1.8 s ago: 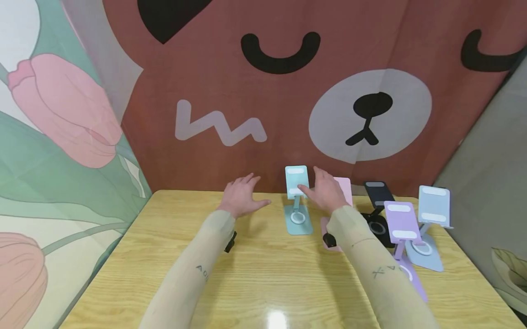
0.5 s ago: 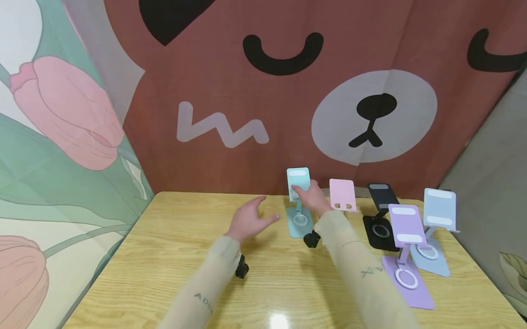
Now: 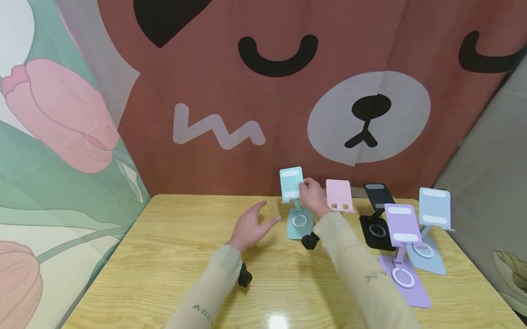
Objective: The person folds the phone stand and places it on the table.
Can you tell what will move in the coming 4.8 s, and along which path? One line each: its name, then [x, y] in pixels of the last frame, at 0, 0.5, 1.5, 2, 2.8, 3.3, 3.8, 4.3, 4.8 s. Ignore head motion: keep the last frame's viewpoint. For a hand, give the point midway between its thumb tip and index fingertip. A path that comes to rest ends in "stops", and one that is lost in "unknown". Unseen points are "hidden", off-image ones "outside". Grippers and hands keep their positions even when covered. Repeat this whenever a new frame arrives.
teal phone stand: [295, 201] [293, 195] [281, 189] [275, 193] [278, 196] [276, 197] [275, 198] [273, 203] [272, 205]
right hand: [304, 182] [301, 175] [291, 167] [286, 169] [286, 163] [283, 166] [285, 169] [281, 181] [279, 187]

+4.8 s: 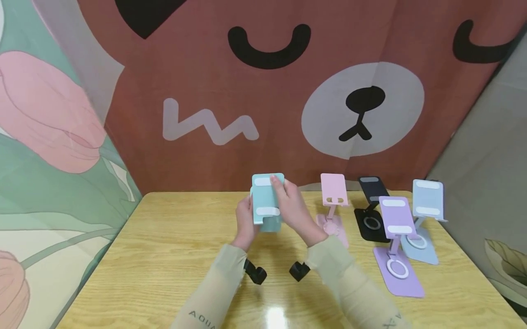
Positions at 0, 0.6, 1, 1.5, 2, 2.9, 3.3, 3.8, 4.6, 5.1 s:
left hand: [261, 199] [259, 197] [258, 191] [255, 189] [255, 187] [261, 188] [261, 189] stops
right hand: [273, 183] [273, 183] [272, 186] [272, 189] [271, 195] [274, 194] stops

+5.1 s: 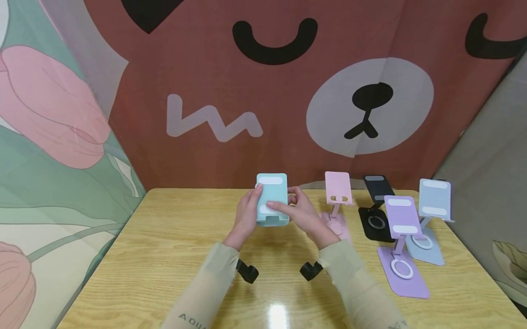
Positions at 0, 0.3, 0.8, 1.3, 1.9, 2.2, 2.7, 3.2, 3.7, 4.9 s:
teal phone stand: [272, 199] [273, 200] [275, 201] [275, 201] [274, 203] [274, 204] [264, 202] [245, 203] [224, 213] [178, 216]
left hand: [265, 190] [266, 191] [268, 190] [267, 190] [268, 190] [268, 192] [258, 191] [237, 191] [218, 200] [171, 204]
right hand: [278, 196] [278, 197] [278, 199] [276, 201] [277, 201] [282, 195] [299, 191] [322, 185] [340, 184] [347, 191]

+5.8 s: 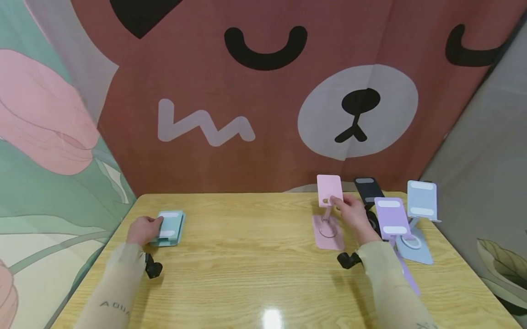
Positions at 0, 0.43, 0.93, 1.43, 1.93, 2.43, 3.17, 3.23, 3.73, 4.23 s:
pink phone stand: [329, 210] [329, 210] [329, 210] [329, 210] [326, 210] [325, 210] [319, 207] [319, 206] [310, 201] [303, 200]
left hand: [158, 221] [159, 222] [157, 223] [161, 212] [178, 206] [190, 205] [206, 207] [208, 207] [220, 212] [232, 212]
right hand: [338, 196] [338, 198] [338, 198] [339, 189] [341, 185] [339, 185] [331, 179] [330, 178] [321, 171] [312, 167]

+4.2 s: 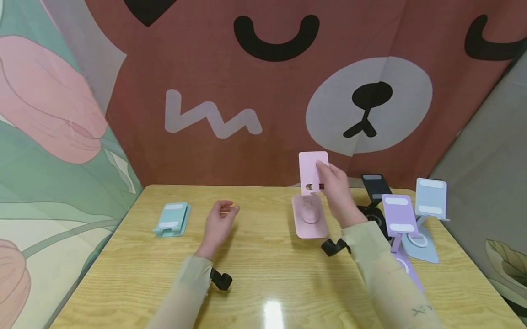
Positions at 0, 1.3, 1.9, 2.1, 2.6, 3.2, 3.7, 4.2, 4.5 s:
pink phone stand: [312, 194] [292, 197] [286, 200] [285, 202] [285, 206] [281, 210] [276, 216] stops
left hand: [237, 205] [275, 211] [275, 215] [272, 217] [275, 215] [273, 218] [269, 213] stops
right hand: [320, 162] [300, 164] [296, 168] [298, 167] [302, 170] [293, 178] [284, 193] [282, 198] [282, 202]

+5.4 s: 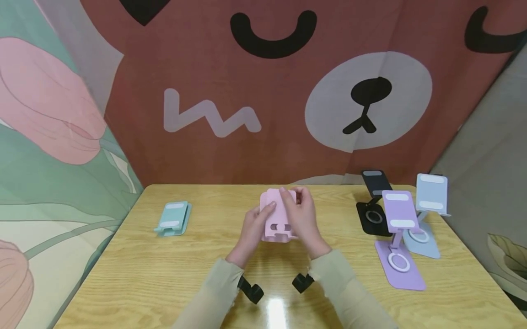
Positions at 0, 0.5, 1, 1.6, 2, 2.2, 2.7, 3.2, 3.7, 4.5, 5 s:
left hand: [278, 207] [273, 205] [273, 206] [274, 208] [274, 208] [275, 208] [275, 208] [276, 207] [275, 207] [276, 209] [266, 206]

